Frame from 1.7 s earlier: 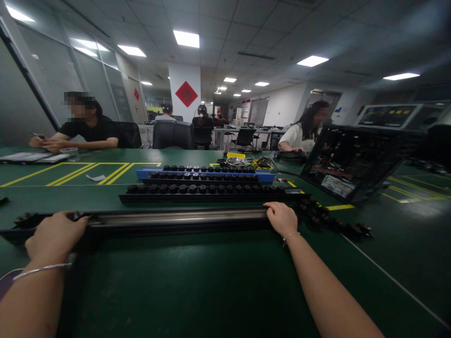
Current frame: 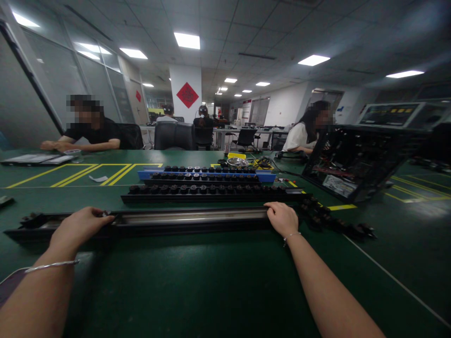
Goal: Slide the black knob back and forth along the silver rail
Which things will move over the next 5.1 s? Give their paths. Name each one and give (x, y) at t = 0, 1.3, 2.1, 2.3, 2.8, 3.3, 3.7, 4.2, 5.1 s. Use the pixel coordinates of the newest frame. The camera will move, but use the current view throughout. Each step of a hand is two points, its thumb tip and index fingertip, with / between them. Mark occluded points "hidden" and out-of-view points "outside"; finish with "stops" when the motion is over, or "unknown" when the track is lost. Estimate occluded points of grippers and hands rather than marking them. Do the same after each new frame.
black knob: (108, 216) (131, 214) (140, 214) (143, 214) (150, 213) (157, 213) (162, 213) (166, 214) (170, 214)
left hand: (113, 215)/(101, 218) (136, 215)/(125, 217) (145, 215)/(134, 216) (148, 215)/(137, 215) (156, 215)/(144, 215) (163, 215)/(151, 214) (167, 215)/(157, 214) (169, 217)/(161, 213) (172, 217)/(166, 213)

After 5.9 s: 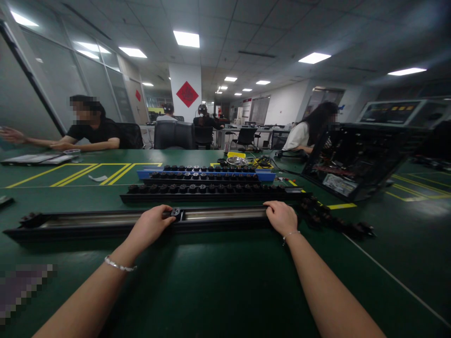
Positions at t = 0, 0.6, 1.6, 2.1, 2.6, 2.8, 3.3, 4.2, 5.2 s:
black knob: (175, 213) (181, 213) (190, 213) (190, 213) (193, 214) (195, 214) (202, 212) (209, 213) (221, 211)
left hand: (173, 217)/(172, 211) (176, 217)/(178, 210) (179, 225)/(184, 216) (181, 228)/(185, 220) (182, 231)/(187, 221) (184, 233)/(189, 222) (188, 239)/(196, 227) (188, 228)/(188, 209) (187, 228)/(188, 210)
right hand: (271, 208)/(264, 206) (270, 208)/(264, 206) (271, 208)/(264, 206) (251, 209)/(245, 206) (210, 221)/(207, 209) (204, 220)/(204, 207) (198, 216)/(201, 208) (207, 214)/(207, 209) (220, 214)/(220, 209)

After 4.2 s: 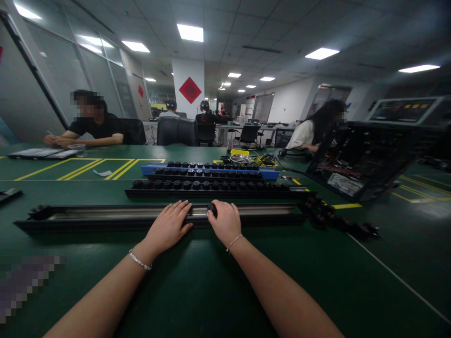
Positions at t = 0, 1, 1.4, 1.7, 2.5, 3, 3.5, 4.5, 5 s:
black knob: (213, 209) (225, 208) (227, 208) (231, 207) (236, 205) (237, 205) (236, 206) (245, 205) (251, 205)
right hand: (211, 211)/(211, 205) (224, 211)/(224, 206) (227, 210)/(226, 205) (231, 210)/(231, 206) (235, 209)/(235, 204) (235, 209)/(235, 204) (235, 209)/(235, 204) (240, 210)/(241, 204) (249, 211)/(249, 205)

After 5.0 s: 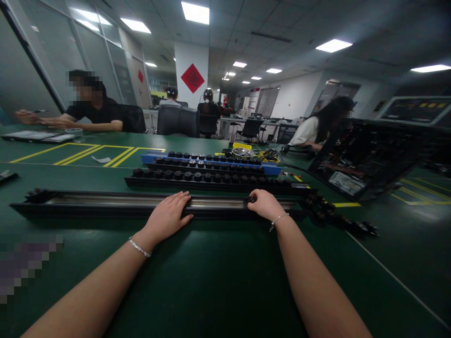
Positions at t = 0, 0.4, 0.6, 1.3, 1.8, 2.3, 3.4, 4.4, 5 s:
black knob: (253, 199) (257, 199) (259, 200) (271, 202) (279, 201) (283, 203) (304, 205) (310, 205) (316, 205)
left hand: (192, 215)/(191, 198) (192, 215)/(191, 197) (192, 215)/(191, 198) (192, 215)/(191, 198) (192, 215)/(191, 198) (192, 216)/(192, 197) (191, 216)/(190, 200) (191, 216)/(185, 209) (192, 217)/(186, 209)
right hand: (250, 205)/(250, 199) (252, 205)/(253, 200) (255, 204)/(255, 198) (267, 204)/(268, 198) (276, 204)/(276, 199) (280, 205)/(280, 198) (298, 205)/(302, 199) (306, 206)/(310, 198) (316, 209)/(317, 200)

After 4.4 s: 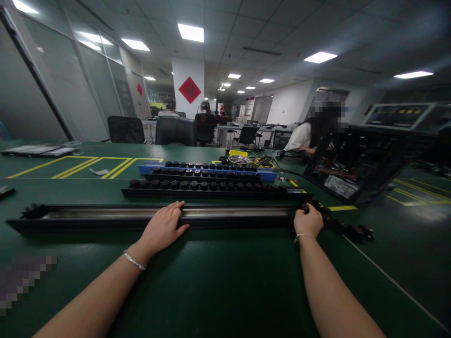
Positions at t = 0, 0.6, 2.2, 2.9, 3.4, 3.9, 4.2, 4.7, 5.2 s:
black knob: (34, 212) (34, 212) hidden hidden (67, 207) (80, 208) (89, 208) (107, 208) (114, 208)
right hand: (302, 211)/(305, 203) (312, 214)/(312, 204) (282, 208)/(275, 205) stops

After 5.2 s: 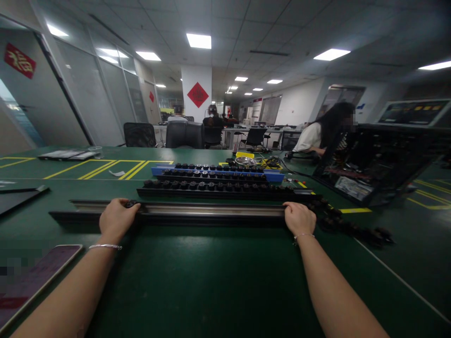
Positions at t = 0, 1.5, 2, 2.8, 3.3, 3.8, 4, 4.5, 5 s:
black knob: (131, 205) (150, 203) (155, 204) (172, 204) (181, 204) (184, 205) (186, 204) (187, 205) (195, 205)
left hand: (140, 202)/(127, 203) (159, 201)/(146, 200) (163, 202)/(152, 200) (174, 205)/(167, 200) (181, 206)/(177, 203) (183, 207)/(180, 204) (183, 207)/(180, 205) (182, 208)/(180, 206) (188, 212)/(190, 209)
right hand: (290, 208)/(283, 206) (291, 208)/(285, 205) (291, 209)/(285, 205) (291, 209)/(284, 205) (291, 209)/(285, 205) (291, 209)/(285, 205) (291, 209)/(284, 205) (291, 209)/(284, 205) (277, 206)/(271, 202)

